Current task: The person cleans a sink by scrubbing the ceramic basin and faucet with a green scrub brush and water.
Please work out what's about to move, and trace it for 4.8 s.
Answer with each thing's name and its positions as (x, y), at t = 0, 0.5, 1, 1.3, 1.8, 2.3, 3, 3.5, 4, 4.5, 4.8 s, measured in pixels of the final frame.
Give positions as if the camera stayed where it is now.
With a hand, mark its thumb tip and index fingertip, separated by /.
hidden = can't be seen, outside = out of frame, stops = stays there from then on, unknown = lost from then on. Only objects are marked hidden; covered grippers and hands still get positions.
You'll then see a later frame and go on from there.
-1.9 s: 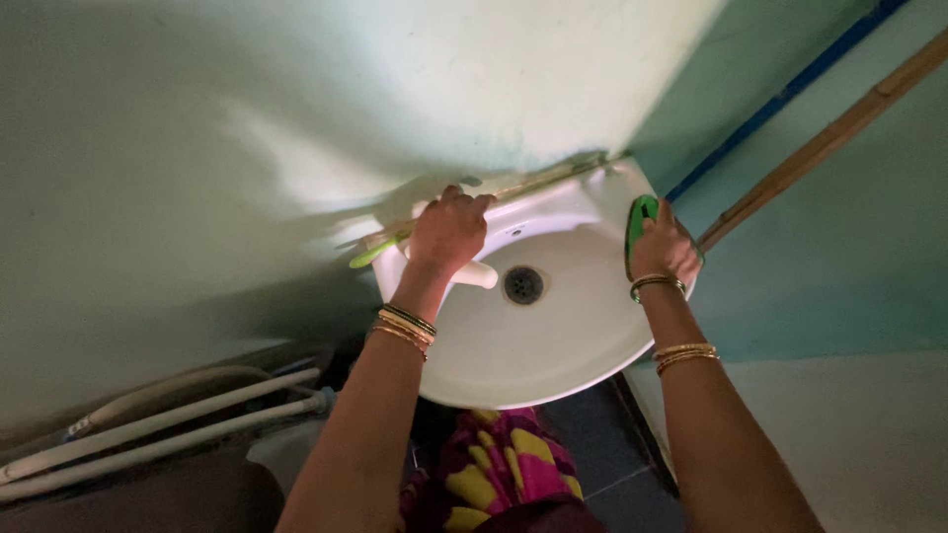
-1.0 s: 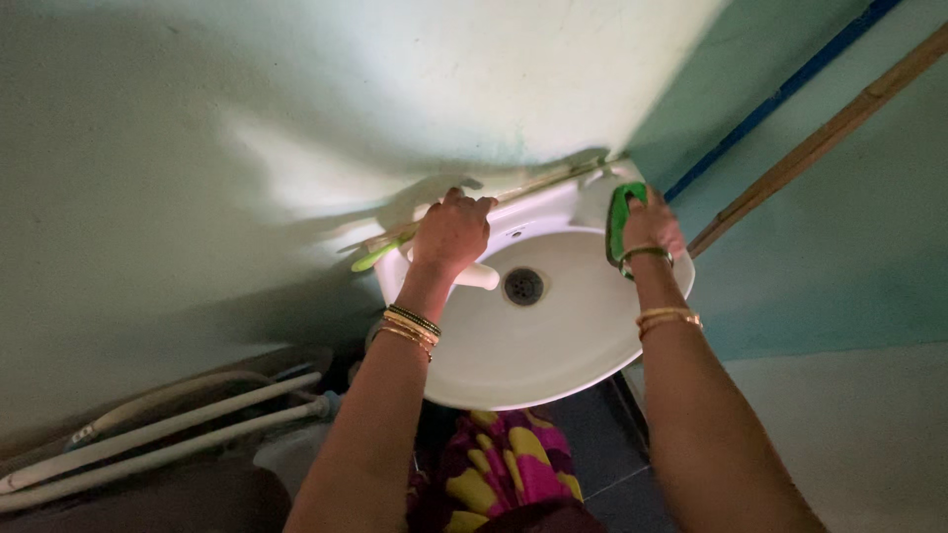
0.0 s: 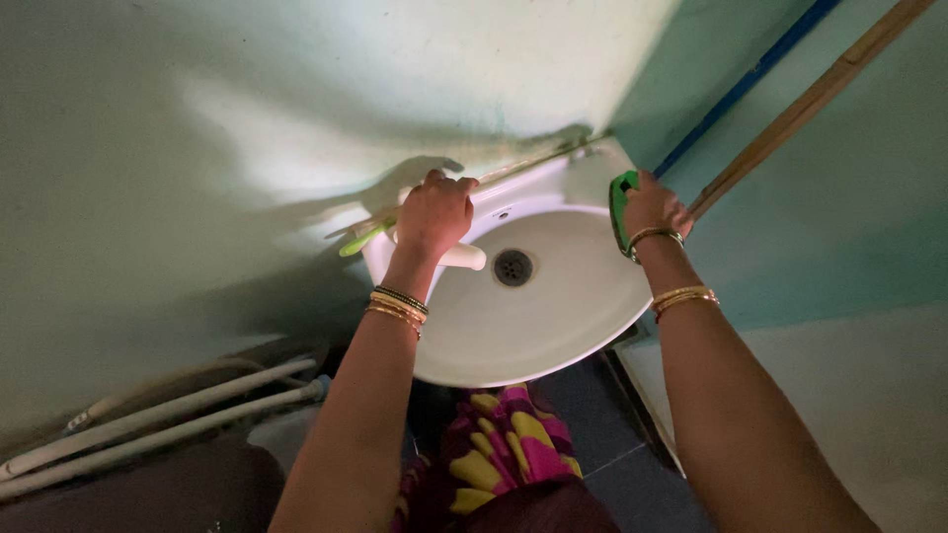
green scrub brush: (625, 210) (611, 211) (524, 229) (553, 208) (572, 211) (530, 217) (630, 243) (572, 270) (644, 218) (637, 257) (615, 255)
right hand: (631, 188)/(637, 177) (619, 192)/(628, 177) (529, 215)/(534, 194) (558, 193)/(566, 178) (585, 199)/(586, 179) (532, 215)/(538, 194) (636, 225)/(641, 207) (572, 253)/(576, 235) (649, 208)/(651, 189) (651, 229)/(658, 236) (633, 229)/(622, 238)

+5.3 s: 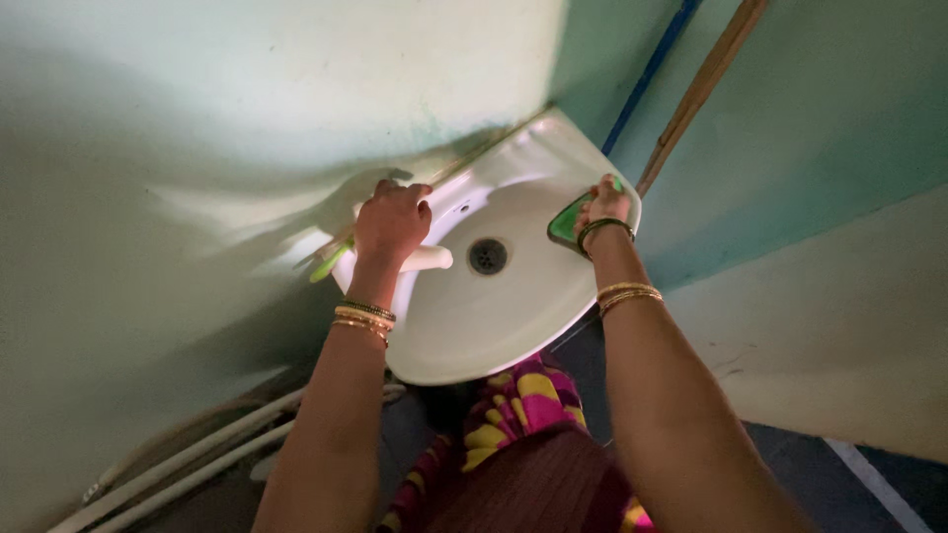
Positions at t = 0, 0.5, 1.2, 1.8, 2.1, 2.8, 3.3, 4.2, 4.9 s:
green scrub brush: (579, 218) (580, 221) (594, 205) (599, 209) (574, 243) (502, 317) (545, 248) (517, 258) (501, 269)
right hand: (610, 173)/(591, 195) (623, 195)/(600, 201) (591, 184)/(587, 184) (584, 204)/(592, 190) (559, 241)/(566, 226) (477, 312)/(494, 284) (535, 232)/(543, 226) (508, 246)/(514, 237) (487, 258)/(493, 246)

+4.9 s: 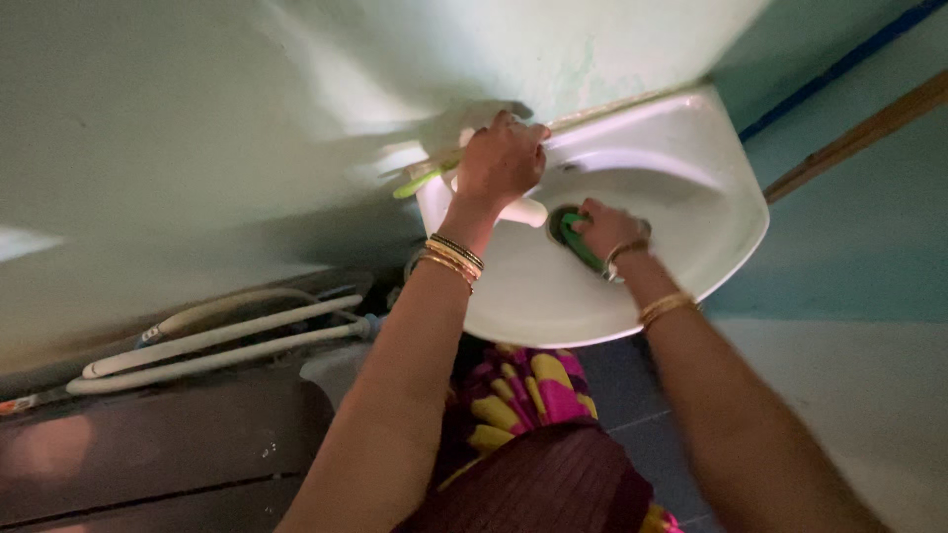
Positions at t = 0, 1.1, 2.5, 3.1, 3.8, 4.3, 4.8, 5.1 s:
green scrub brush: (582, 241) (580, 252) (621, 185) (563, 197) (568, 191) (660, 182) (683, 180) (633, 188)
right hand: (574, 224)/(582, 214) (571, 235)/(581, 226) (624, 179)/(627, 189) (551, 218)/(553, 222) (570, 198)/(576, 206) (656, 165)/(654, 191) (686, 171)/(681, 190) (638, 179)/(633, 203)

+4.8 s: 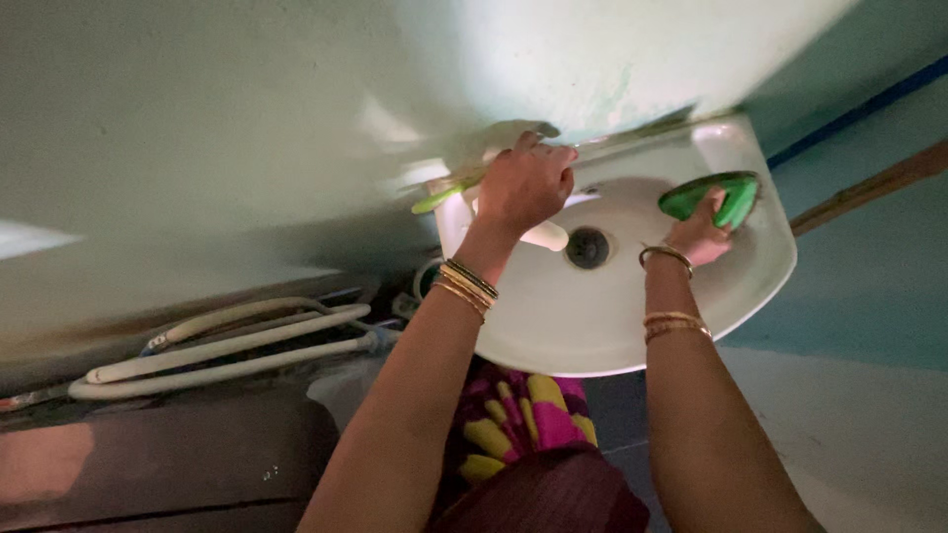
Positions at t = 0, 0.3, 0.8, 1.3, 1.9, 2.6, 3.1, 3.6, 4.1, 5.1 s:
green scrub brush: (713, 198) (660, 202) (723, 198) (676, 203) (699, 198) (582, 223) (604, 267) (565, 274) (552, 286) (541, 297)
left hand: (564, 169)/(569, 156) (566, 171)/(567, 161) (561, 164)/(564, 157) (557, 171)/(559, 164) (555, 169)/(560, 158) (549, 170)/(563, 152) (552, 167)/(562, 155) (543, 149)/(549, 141) (548, 182)/(558, 164) (434, 198)/(435, 185)
right hand: (718, 190)/(709, 208) (666, 193)/(658, 217) (724, 190)/(703, 210) (685, 203)/(669, 229) (699, 192)/(682, 211) (581, 223)/(598, 186) (598, 237)/(602, 229) (559, 255)/(564, 239) (544, 273)/(545, 257) (535, 282)/(529, 253)

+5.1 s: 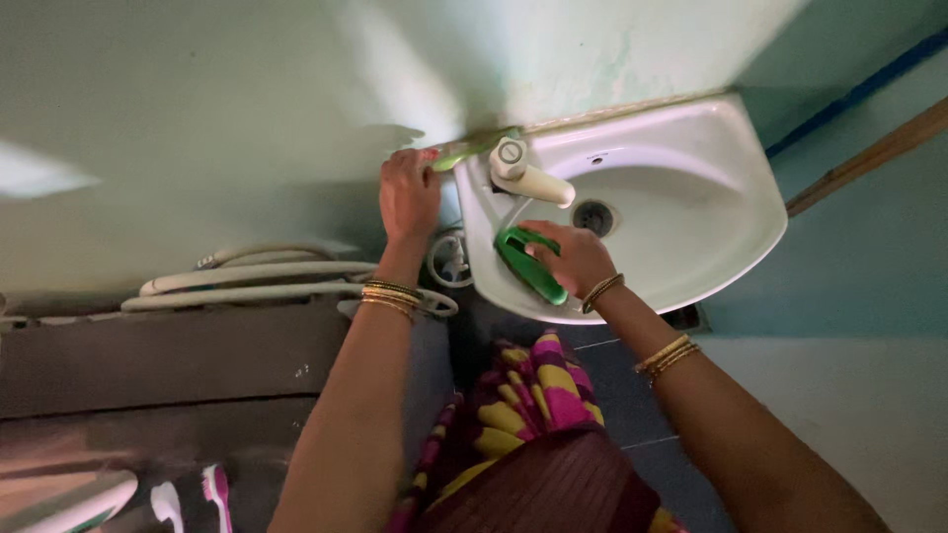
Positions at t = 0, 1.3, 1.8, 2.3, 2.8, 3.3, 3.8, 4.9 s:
green scrub brush: (530, 264) (511, 235) (501, 252) (489, 239) (545, 288) (483, 242) (499, 231) (603, 182)
left hand: (429, 168)/(430, 156) (460, 212)/(465, 198) (454, 187)/(467, 192) (464, 202)/(467, 202) (464, 199)/(459, 193) (459, 198)/(456, 190) (455, 207)/(462, 195) (474, 198)/(469, 201)
right hand: (524, 248)/(519, 221) (456, 232)/(459, 214) (478, 227)/(478, 206) (466, 219)/(471, 197) (534, 281)/(517, 265) (477, 215)/(482, 194) (499, 210)/(507, 184) (600, 161)/(601, 135)

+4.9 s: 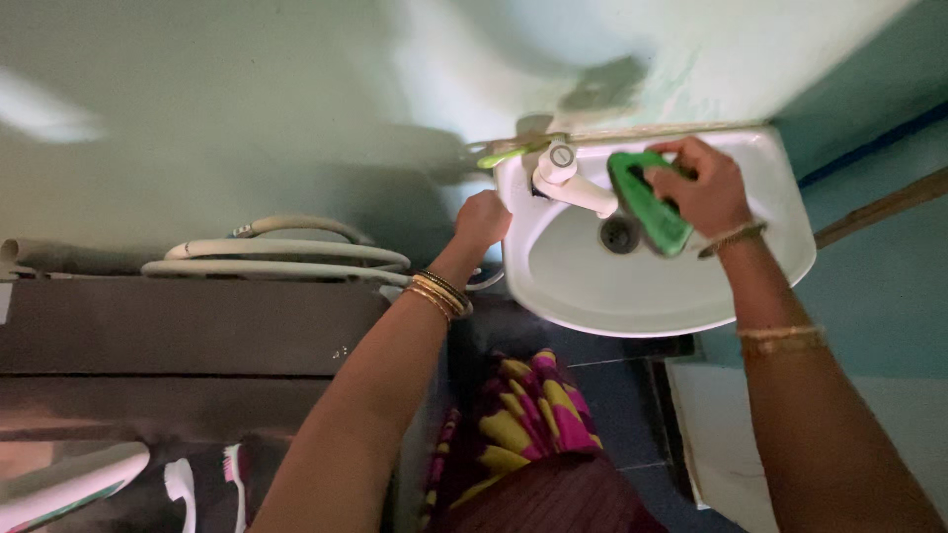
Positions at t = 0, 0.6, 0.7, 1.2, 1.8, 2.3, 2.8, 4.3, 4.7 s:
green scrub brush: (649, 200) (620, 182) (644, 177) (647, 173) (663, 151) (642, 165) (618, 183) (598, 215) (607, 199)
left hand: (508, 208)/(501, 211) (509, 216)/(500, 209) (505, 215)/(498, 210) (507, 216)/(501, 208) (508, 218)/(498, 210) (517, 170)/(510, 171) (568, 157)/(581, 143) (561, 140)/(559, 137) (554, 139)/(553, 138)
right hand: (649, 180)/(650, 158) (613, 181)/(604, 160) (629, 182)/(622, 162) (639, 158)/(642, 143) (657, 137)/(661, 119) (638, 140)/(642, 127) (612, 168)/(610, 150) (553, 215)/(564, 188) (563, 181)/(577, 182)

